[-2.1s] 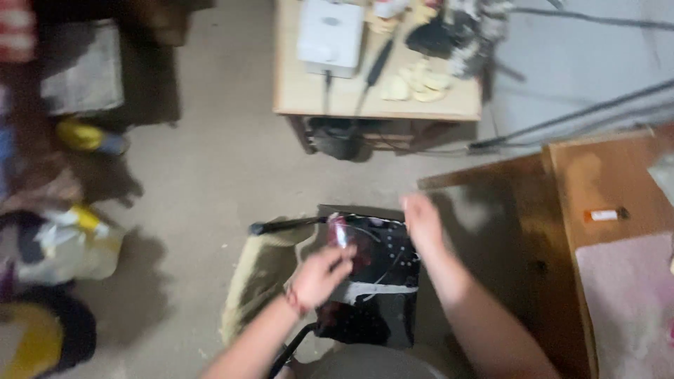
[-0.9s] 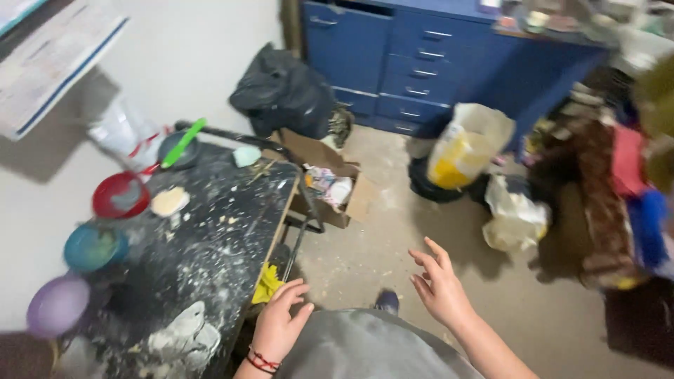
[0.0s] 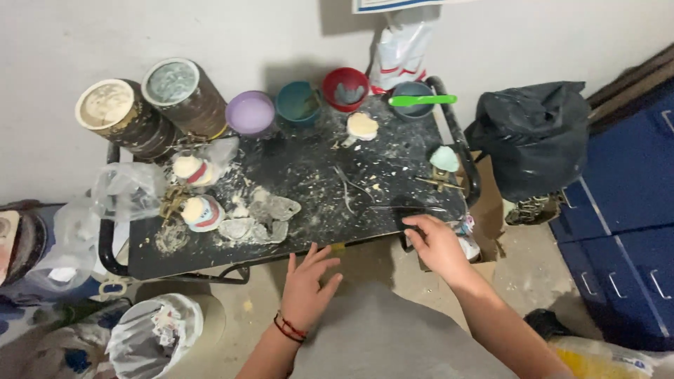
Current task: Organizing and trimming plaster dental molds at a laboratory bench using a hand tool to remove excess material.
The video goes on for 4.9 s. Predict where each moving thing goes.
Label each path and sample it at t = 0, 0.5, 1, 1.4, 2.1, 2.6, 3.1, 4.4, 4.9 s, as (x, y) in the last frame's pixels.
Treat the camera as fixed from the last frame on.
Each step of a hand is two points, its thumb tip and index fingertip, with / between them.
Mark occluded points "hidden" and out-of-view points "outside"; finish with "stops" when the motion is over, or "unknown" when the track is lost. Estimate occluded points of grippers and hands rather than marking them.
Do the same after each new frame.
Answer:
cream plaster dental cast: (362, 125) (362, 125) (360, 124) (329, 171) (362, 187) (361, 189) (349, 188) (317, 174) (339, 189)
pink and white dental impression: hidden hidden hidden hidden (369, 182) hidden hidden (328, 172) (377, 170)
metal impression tray: (352, 139) (352, 139) (348, 138) (317, 166) hidden hidden hidden hidden (321, 189)
left hand: (341, 273)/(341, 263) (278, 253)/(283, 241) (277, 234)/(286, 226) (338, 185)/(322, 139) (373, 201)/(364, 163) (368, 203)/(362, 168) (361, 208)/(356, 177) (327, 170)/(320, 166) (334, 184)/(338, 166)
right hand: (409, 231)/(405, 221) (372, 183)/(368, 177) (344, 134)/(372, 115) (347, 189)/(318, 143) (366, 185)/(366, 190) (373, 177)/(367, 194) (354, 179)/(352, 195) (320, 190)/(330, 171) (390, 170)/(384, 168)

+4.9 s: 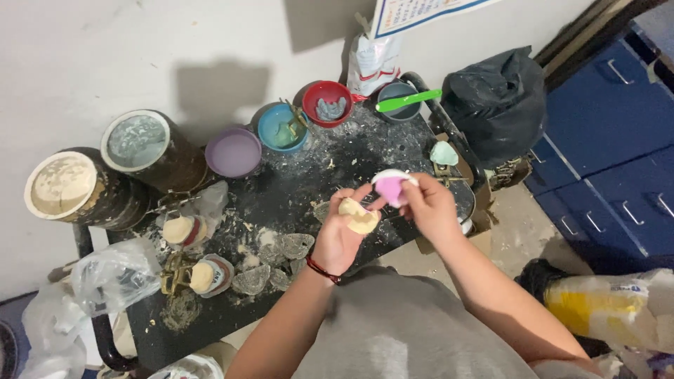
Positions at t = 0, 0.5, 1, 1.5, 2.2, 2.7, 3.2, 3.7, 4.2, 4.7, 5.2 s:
cream plaster dental cast: (359, 217) (381, 215) (428, 224) (433, 211) (429, 214) (328, 185) (297, 215) (298, 224) (290, 237) (325, 232) (468, 217)
pink and white dental impression: (392, 187) (500, 215) hidden hidden hidden hidden hidden hidden hidden hidden hidden
metal plaster nippers: (350, 197) (350, 197) (350, 197) (350, 197) (350, 197) (350, 197) (354, 206) (350, 203) (354, 182) (447, 195) (510, 253)
left hand: (355, 214)/(352, 193) (366, 204)/(379, 192) (429, 225)/(436, 203) (431, 217)/(430, 191) (427, 213)/(424, 199) (328, 191)/(320, 177) (302, 217)/(292, 204) (303, 222)/(300, 215) (292, 236)/(296, 220) (329, 233)/(330, 225) (479, 219)/(476, 199)
right hand: (407, 185)/(398, 183) (513, 210)/(509, 217) (428, 232)/(429, 233) (435, 220)/(435, 241) (480, 210)/(465, 227) (443, 214)/(441, 210) (363, 233)/(367, 217) (355, 220)/(363, 211) (365, 196)/(370, 198) (450, 218)/(433, 205) (498, 286)/(491, 246)

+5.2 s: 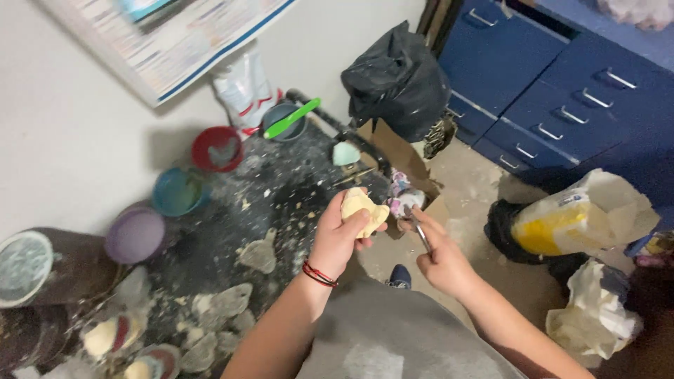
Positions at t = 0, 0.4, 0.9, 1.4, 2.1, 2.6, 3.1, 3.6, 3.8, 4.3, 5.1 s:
cream plaster dental cast: (363, 212) (443, 166) (446, 163) (424, 155) (425, 138) (429, 140) (428, 149) (433, 128) (441, 132) (460, 129) (471, 126)
metal plaster nippers: (417, 227) (503, 165) (501, 156) (473, 146) (461, 110) (450, 127) (452, 133) (482, 110) (485, 101) (515, 74) (534, 61)
left hand: (371, 211)/(366, 191) (455, 164)/(436, 152) (453, 161)/(438, 154) (426, 153)/(414, 144) (434, 136)/(421, 125) (437, 138)/(424, 131) (433, 147)/(421, 141) (440, 127)/(433, 116) (444, 132)/(440, 119) (472, 142)/(453, 109) (464, 133)/(466, 106)
right hand: (426, 259)/(405, 225) (495, 216)/(466, 178) (497, 201)/(475, 188) (472, 195)/(451, 181) (472, 165)/(449, 136) (468, 179)/(450, 160) (465, 178)/(452, 161) (491, 166)/(466, 147) (473, 157)/(458, 135) (471, 134)/(474, 131) (475, 139)/(481, 119)

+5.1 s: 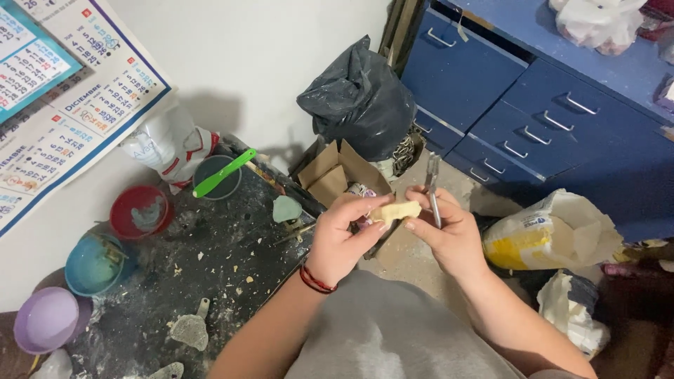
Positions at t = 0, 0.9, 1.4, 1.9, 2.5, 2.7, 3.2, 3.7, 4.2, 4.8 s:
cream plaster dental cast: (395, 213) (370, 256) outside outside outside outside outside outside outside outside
metal plaster nippers: (433, 188) (394, 225) (304, 256) (250, 344) (223, 340) hidden hidden hidden hidden hidden
left hand: (385, 224)/(385, 197) (369, 241)/(373, 220) (258, 366)/(241, 341) outside outside outside outside outside outside outside
right hand: (402, 224)/(409, 199) (383, 270)/(383, 258) (312, 285)/(307, 276) (250, 365)/(241, 346) (218, 363)/(220, 347) outside outside outside outside outside

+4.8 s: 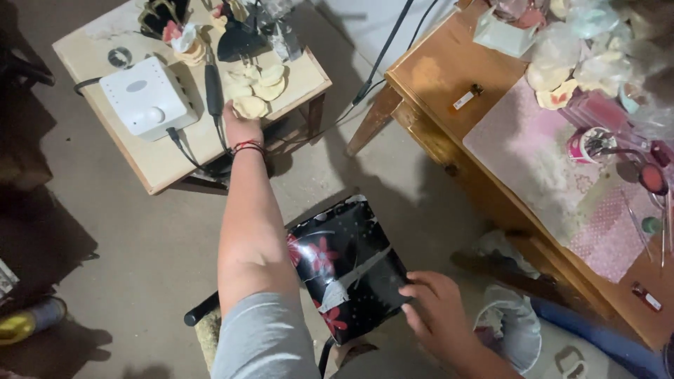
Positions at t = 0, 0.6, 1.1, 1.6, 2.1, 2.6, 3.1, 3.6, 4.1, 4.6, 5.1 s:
left hand: (253, 119)/(231, 101) (331, 209)/(334, 230) outside outside outside outside outside outside outside outside outside
right hand: (405, 301)/(400, 293) (492, 369)/(494, 352) outside outside outside outside outside outside outside outside outside

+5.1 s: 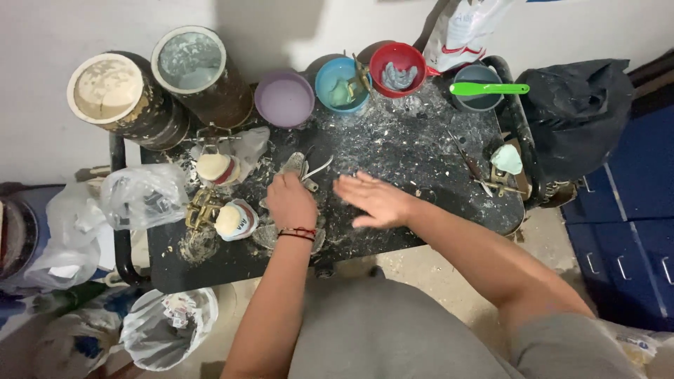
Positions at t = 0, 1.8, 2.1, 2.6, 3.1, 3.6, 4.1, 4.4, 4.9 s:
bunch of plaster crumbs: (353, 208) hidden (367, 278) (413, 277) hidden hidden hidden hidden hidden
left hand: (298, 187)/(295, 177) (383, 270)/(371, 270) (358, 254)/(383, 256) (418, 251)/(435, 267) (522, 218)/(497, 213) (607, 232)/(594, 228) (516, 259)/(512, 258) (450, 306)/(451, 284) (334, 322)/(338, 304)
right hand: (347, 225)/(334, 189) (372, 283)/(341, 241) (403, 272)/(394, 235) (474, 296)/(465, 263) (602, 291)/(595, 273) (664, 248)/(621, 225) (507, 212)/(501, 204) (464, 158)/(461, 162) (355, 185)/(344, 171)

